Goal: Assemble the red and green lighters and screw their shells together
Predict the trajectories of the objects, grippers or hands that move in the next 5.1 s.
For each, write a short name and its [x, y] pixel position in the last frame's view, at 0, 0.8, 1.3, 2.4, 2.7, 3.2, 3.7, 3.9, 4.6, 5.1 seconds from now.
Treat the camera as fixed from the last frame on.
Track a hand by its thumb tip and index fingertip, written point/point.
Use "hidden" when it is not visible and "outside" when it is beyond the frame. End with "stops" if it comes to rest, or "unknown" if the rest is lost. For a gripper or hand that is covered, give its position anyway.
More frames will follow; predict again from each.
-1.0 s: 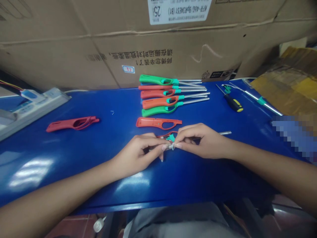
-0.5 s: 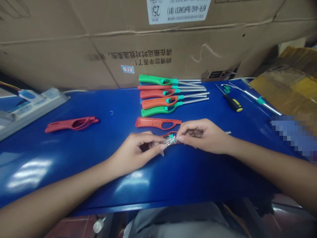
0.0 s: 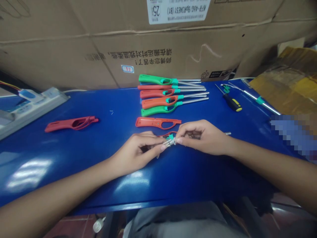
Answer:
clear lighter gas canister: [165, 144] [166, 143] [165, 143] [157, 143] [157, 143] [157, 144] [155, 144] [156, 144] [157, 143] hidden
left hand: [165, 148]/[171, 149] [165, 146]/[172, 143] [165, 145]/[171, 147] [158, 144]/[161, 142] [156, 146]/[161, 139] [155, 146]/[159, 143] [155, 145]/[159, 145] [155, 145]/[158, 144] [158, 145]/[160, 141] [162, 152]/[174, 143]
right hand: [176, 142]/[178, 144] [175, 140]/[176, 141] [175, 140]/[177, 143] [179, 131]/[173, 131] [178, 131]/[172, 131] [180, 136]/[171, 135] [178, 159]/[163, 146] [179, 163]/[164, 149] [183, 141]/[182, 142] [184, 140]/[183, 142]

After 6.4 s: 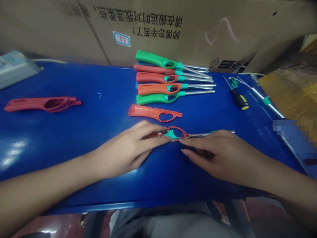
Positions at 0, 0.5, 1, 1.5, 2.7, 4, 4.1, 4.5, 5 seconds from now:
right hand: [186, 149]/[179, 148] [186, 151]/[182, 149] [186, 150]/[182, 149] [185, 150]/[182, 150] [185, 154]/[177, 142] [185, 157]/[178, 140] [185, 158]/[179, 141] [184, 154]/[178, 142] [184, 160]/[178, 141]

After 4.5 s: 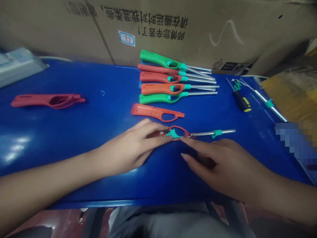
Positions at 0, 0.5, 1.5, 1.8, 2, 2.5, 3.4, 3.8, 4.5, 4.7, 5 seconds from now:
left hand: [156, 145]/[174, 139] [157, 145]/[177, 140] [156, 146]/[177, 139] [156, 146]/[178, 139] [156, 146]/[178, 140] [155, 145]/[177, 140] [154, 145]/[175, 140] [153, 134]/[161, 132] [153, 139]/[161, 134] [152, 141]/[160, 135] [149, 136]/[155, 126]
right hand: [186, 154]/[180, 142] [186, 160]/[180, 141] [185, 158]/[181, 141] [186, 156]/[183, 141] [186, 156]/[183, 141] [187, 157]/[182, 142] [190, 133]/[194, 138] [189, 134]/[196, 137] stops

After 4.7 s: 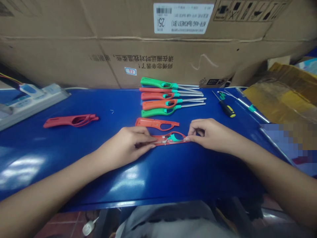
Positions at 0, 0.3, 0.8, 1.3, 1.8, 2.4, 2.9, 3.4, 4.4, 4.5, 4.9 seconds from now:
clear lighter gas canister: [158, 142] [156, 137] [157, 138] [157, 138] [157, 136] [163, 138] [164, 140] [165, 141] [165, 138] [165, 138] [164, 141]
left hand: [154, 146]/[160, 142] [151, 143]/[156, 134] [154, 137]/[155, 133] [153, 138]/[159, 135] [152, 135]/[157, 134] [155, 141]/[162, 135] [156, 143]/[164, 136] [158, 145]/[166, 136] [163, 144]/[166, 138] [163, 144]/[165, 139] [162, 146]/[165, 140]
right hand: [186, 138]/[192, 140] [186, 138]/[192, 140] [186, 137]/[192, 141] [185, 137]/[192, 141] [185, 138]/[192, 140] [178, 143]/[175, 138] [177, 145]/[176, 141] [176, 147]/[176, 142] [175, 142]/[171, 139] [176, 140]/[171, 139] [179, 141]/[177, 146]

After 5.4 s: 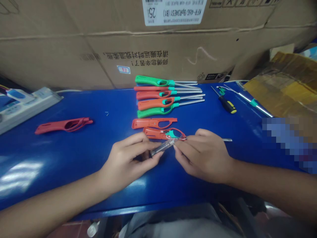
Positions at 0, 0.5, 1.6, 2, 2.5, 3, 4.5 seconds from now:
open red lighter shell with green trigger and metal nozzle: [174, 134] [174, 134] [174, 134] [174, 134] [174, 134] [174, 134] [168, 135]
clear lighter gas canister: [161, 147] [163, 149] [163, 143] [163, 142] [164, 142] [162, 143] [161, 147]
right hand: [175, 147]/[179, 151] [177, 149]/[181, 156] [175, 143]/[171, 145] [177, 141]/[176, 151] [178, 140]/[174, 146] [180, 144]/[176, 140] [175, 150]/[174, 145]

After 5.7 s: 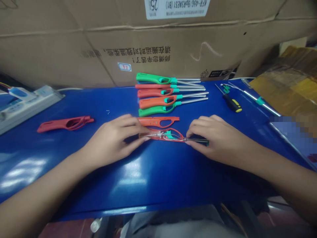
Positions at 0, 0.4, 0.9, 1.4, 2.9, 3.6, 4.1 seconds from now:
clear lighter gas canister: [151, 134] [151, 139] [153, 145] stops
left hand: [147, 138]/[152, 133] [149, 143]/[153, 139] [150, 149]/[156, 144] [150, 149]/[155, 143] [150, 149]/[155, 148] stops
right hand: [188, 140]/[190, 140] [190, 139]/[192, 143] [191, 138]/[197, 144] [191, 138]/[195, 143] [187, 144]/[184, 136] [174, 169]/[160, 150] [175, 165]/[162, 150]

